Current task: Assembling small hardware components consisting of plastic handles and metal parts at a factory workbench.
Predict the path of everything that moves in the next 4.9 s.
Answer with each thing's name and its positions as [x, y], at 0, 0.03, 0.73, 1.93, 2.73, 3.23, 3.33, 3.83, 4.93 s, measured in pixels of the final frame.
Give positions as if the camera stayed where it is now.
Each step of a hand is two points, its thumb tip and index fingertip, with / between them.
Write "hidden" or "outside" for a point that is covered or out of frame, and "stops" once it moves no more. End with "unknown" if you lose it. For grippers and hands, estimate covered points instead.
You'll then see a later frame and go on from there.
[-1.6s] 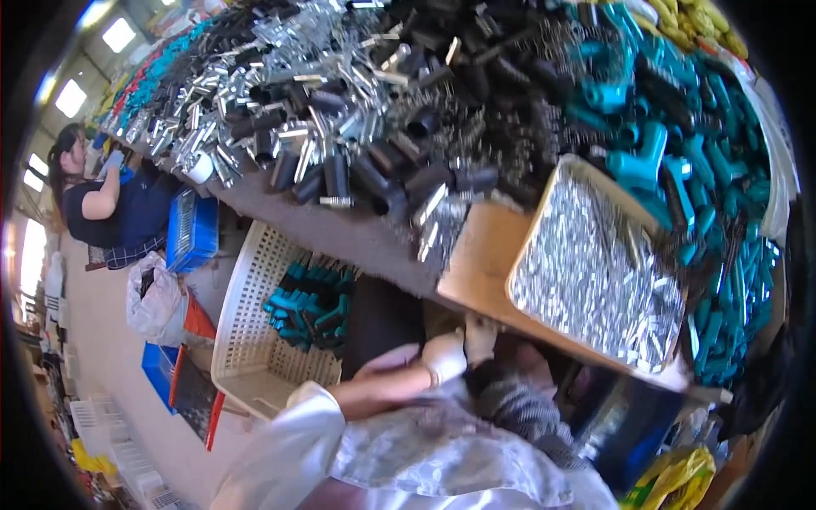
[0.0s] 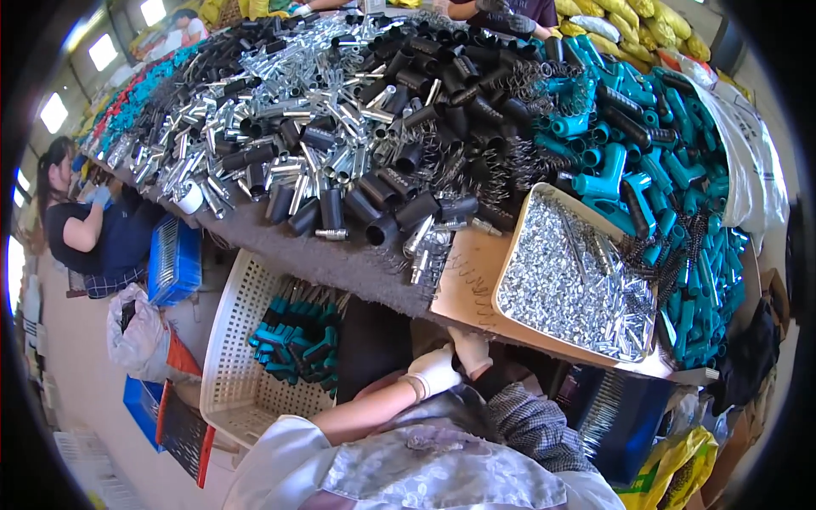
black coil spring: [469, 277] [469, 277] [469, 277] [469, 277] [484, 343] [493, 389] [487, 385] [478, 361] [535, 390]
left hand: [459, 374]/[451, 354] [456, 374]/[448, 355] [237, 337]/[234, 312] [348, 308]/[426, 316] [470, 264]/[483, 255] [407, 188]/[410, 172] [347, 142]/[350, 130] [349, 136]/[369, 108] [414, 369]/[439, 346]
right hand: [451, 337]/[450, 324] [448, 338]/[446, 324] [510, 361]/[499, 352] [376, 409]/[384, 397] [475, 348]/[463, 346] [474, 396]/[471, 379] [458, 395]/[467, 384] [443, 378]/[440, 375] [494, 398]/[475, 373]

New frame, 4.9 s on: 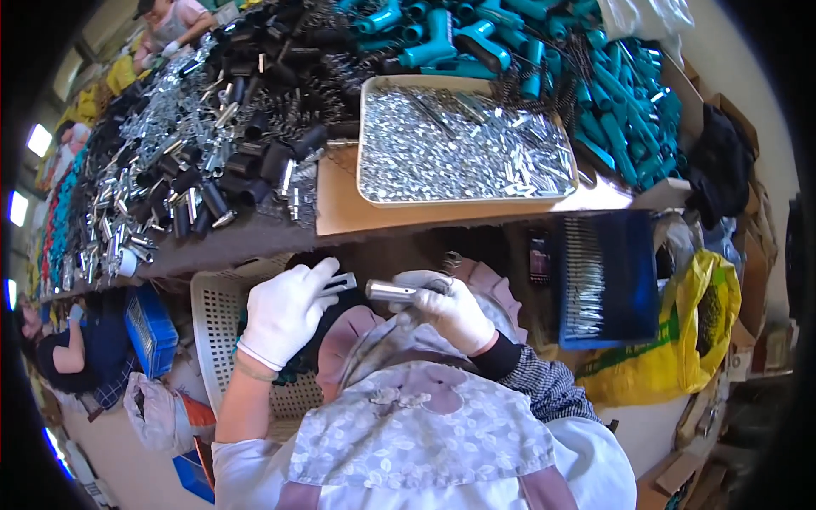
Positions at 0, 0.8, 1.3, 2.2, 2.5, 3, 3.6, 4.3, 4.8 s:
black coil spring: [450, 265] [438, 304] [464, 311] [489, 316] [498, 330] [469, 308] [466, 311] [453, 276] [371, 273]
slotted silver metal tube: [393, 292] [385, 289] [397, 292] [443, 319] [457, 330] [433, 315] [430, 319] [423, 295] [360, 296]
flat metal trigger lever: [337, 284] [354, 275] [361, 273] [422, 324] [441, 332] [410, 322] [408, 330] [402, 318] [344, 323]
thin metal valve rod: hidden hidden hidden hidden hidden hidden hidden [494, 294] [413, 314]
left hand: [327, 298]/[333, 264] [370, 278]/[344, 245] [364, 269]/[352, 242] [434, 339]/[446, 302] [454, 345]/[465, 322] [427, 326]/[427, 305] [424, 335]/[424, 311] [418, 324]/[414, 293] [364, 319]/[354, 288]
right hand: [417, 292]/[396, 279] [422, 319]/[416, 307] [442, 315]/[438, 304] [472, 319]/[450, 311] [473, 334]/[456, 318] [581, 309]/[579, 305] [574, 296]/[574, 289] [484, 302]/[480, 290] [417, 323]/[405, 311]

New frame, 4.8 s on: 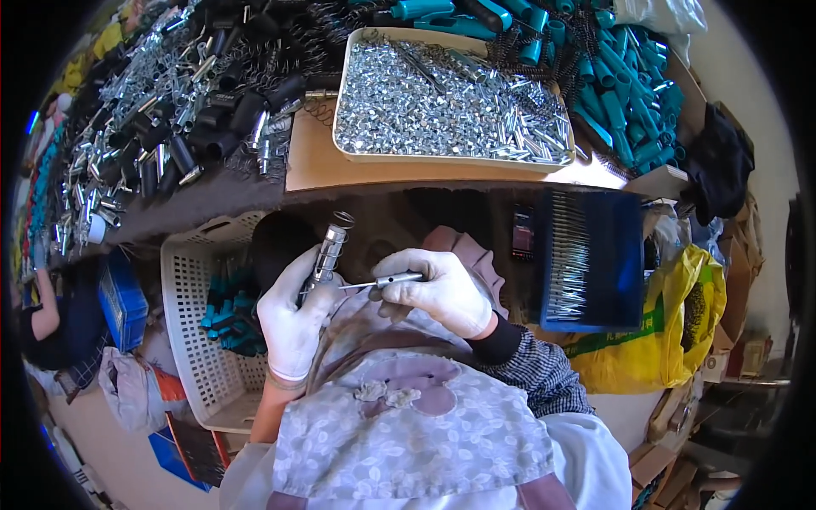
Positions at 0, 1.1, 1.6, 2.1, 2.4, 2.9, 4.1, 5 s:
black coil spring: [338, 229] [397, 297] [400, 305] [412, 282] [413, 279] [393, 276] [393, 257] hidden
slotted silver metal tube: [326, 259] [370, 310] [380, 314] [388, 298] [393, 292] [373, 288] [372, 273] [364, 332]
flat metal trigger lever: [309, 288] [341, 324] [350, 323] [359, 315] [366, 314] [347, 304] [343, 291] hidden
thin metal valve rod: [385, 280] [436, 275] [422, 294] [413, 285] hidden hidden hidden hidden
teal plastic handle housing: hidden hidden hidden hidden hidden hidden [587, 121] [407, 316]
left hand: [330, 284]/[321, 250] [369, 325]/[365, 301] [380, 329]/[378, 305] [386, 317]/[382, 291] [384, 313]/[384, 289] [368, 303]/[365, 284] [367, 291]/[361, 268] [391, 349]/[395, 306]
right hand: [389, 291]/[376, 277] [434, 288]/[428, 279] [413, 307]/[418, 284] [431, 301]/[422, 279] [433, 301]/[417, 285] [506, 216]/[494, 203] [629, 140]/[618, 127] [426, 320]/[412, 297]

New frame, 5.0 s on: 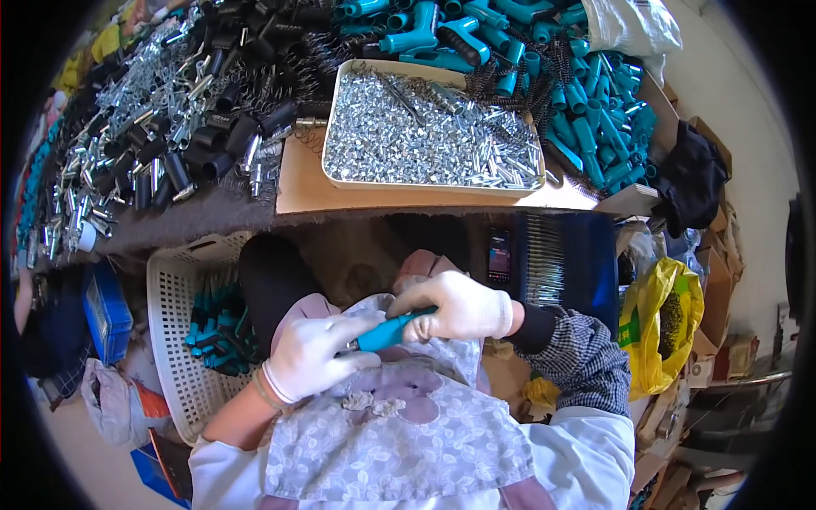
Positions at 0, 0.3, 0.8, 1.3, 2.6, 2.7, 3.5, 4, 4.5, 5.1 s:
teal plastic handle housing: [389, 331] [365, 348] [392, 307] [384, 307] [369, 315] [368, 315] [381, 313] [378, 313] [383, 322] [385, 323]
small silver pin: hidden hidden hidden [478, 155] [384, 303] [386, 302] [396, 296] hidden hidden hidden
left hand: [375, 362]/[378, 322] [383, 368]/[385, 325] [384, 332]/[384, 296] [383, 331]/[378, 294] [377, 331]/[372, 299] [377, 333]/[371, 299] [377, 338]/[372, 303] [374, 341]/[369, 304] [367, 351]/[373, 315] [367, 348]/[377, 316]
right hand: [407, 335]/[394, 314] [377, 348]/[357, 310] [488, 158]/[497, 154] [480, 148]/[487, 144] [399, 315]/[398, 301] [400, 322]/[396, 307] [409, 293]/[411, 287] [423, 285]/[423, 272] [392, 316]/[376, 316] [388, 330]/[376, 323]

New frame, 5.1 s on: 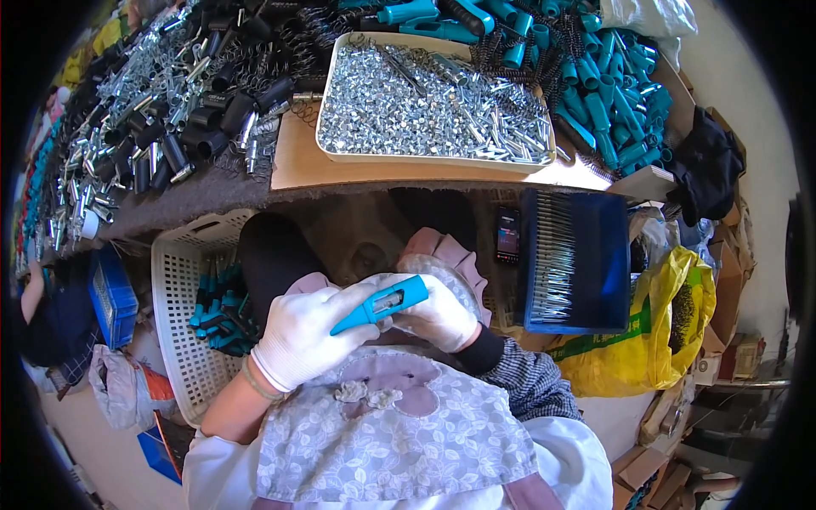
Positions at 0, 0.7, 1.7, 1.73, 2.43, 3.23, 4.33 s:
slotted silver metal tube: hidden hidden hidden hidden hidden [329, 295] [310, 307]
teal plastic handle housing: [381, 303] [388, 291] [324, 241] [321, 242] [342, 238] [364, 244] [365, 279]
thick silver metal cylinder: [450, 70] [450, 70] hidden hidden [451, 66] [358, 214] [496, 124]
left hand: [362, 330]/[371, 296] [348, 322]/[358, 299] [311, 289]/[309, 272] [307, 290]/[306, 273] [327, 288]/[328, 261] [359, 290]/[344, 253] [339, 309]/[338, 270]
right hand: [385, 310]/[373, 303] [416, 310]/[382, 284] [444, 39]/[447, 43] [446, 40]/[450, 44] [463, 68]/[475, 68] [378, 253]/[362, 213] [397, 294]/[389, 247]

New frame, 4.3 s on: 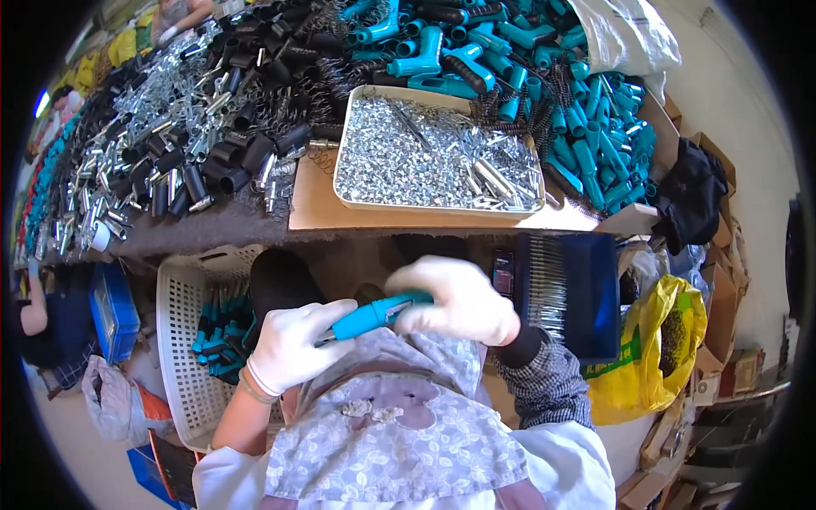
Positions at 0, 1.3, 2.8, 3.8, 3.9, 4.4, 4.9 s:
flat metal trigger lever: hidden hidden hidden hidden hidden [281, 350] [244, 352]
teal plastic handle housing: [375, 315] [367, 310] [384, 307] [350, 268] [345, 267] [273, 284] [230, 291]
left hand: [350, 341]/[351, 306] [349, 330]/[353, 300] [361, 335]/[361, 298] [341, 303]/[335, 272] [340, 305]/[332, 273] [266, 310]/[275, 281] [219, 311]/[239, 285]
right hand: [404, 328]/[396, 287] [411, 238]/[399, 236] [427, 174]/[436, 173] [353, 289]/[361, 276] [350, 288]/[359, 276] [264, 296]/[273, 264] [240, 130]/[238, 128]

